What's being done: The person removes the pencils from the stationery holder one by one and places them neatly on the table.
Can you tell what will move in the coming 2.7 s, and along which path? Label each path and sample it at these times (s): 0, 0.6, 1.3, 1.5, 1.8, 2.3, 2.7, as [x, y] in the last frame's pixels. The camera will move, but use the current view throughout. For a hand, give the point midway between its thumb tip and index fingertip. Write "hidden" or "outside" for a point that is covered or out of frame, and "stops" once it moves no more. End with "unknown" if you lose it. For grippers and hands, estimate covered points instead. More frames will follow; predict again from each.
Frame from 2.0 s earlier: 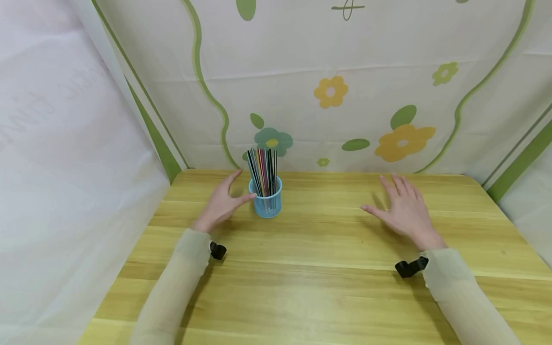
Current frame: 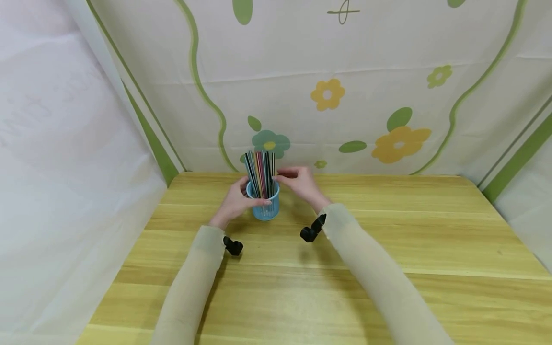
black striped pencil: [273, 181] [273, 182] [274, 181] [273, 181] [275, 179] [276, 168] [279, 159]
right hand: [274, 174] [271, 171] [272, 169] [271, 168] [273, 166] [275, 156] [280, 146]

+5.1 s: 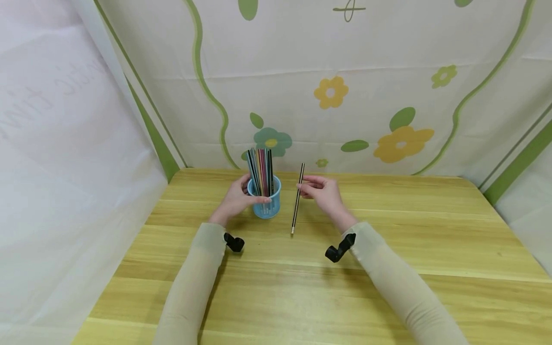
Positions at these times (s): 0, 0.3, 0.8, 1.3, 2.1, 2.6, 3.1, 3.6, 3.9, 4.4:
black striped pencil: [298, 199] [295, 204] [293, 207] [292, 209] stops
right hand: [300, 181] [296, 187] [294, 190] [292, 193] [289, 197] [290, 197] [290, 197] [292, 188] [293, 180] [286, 172]

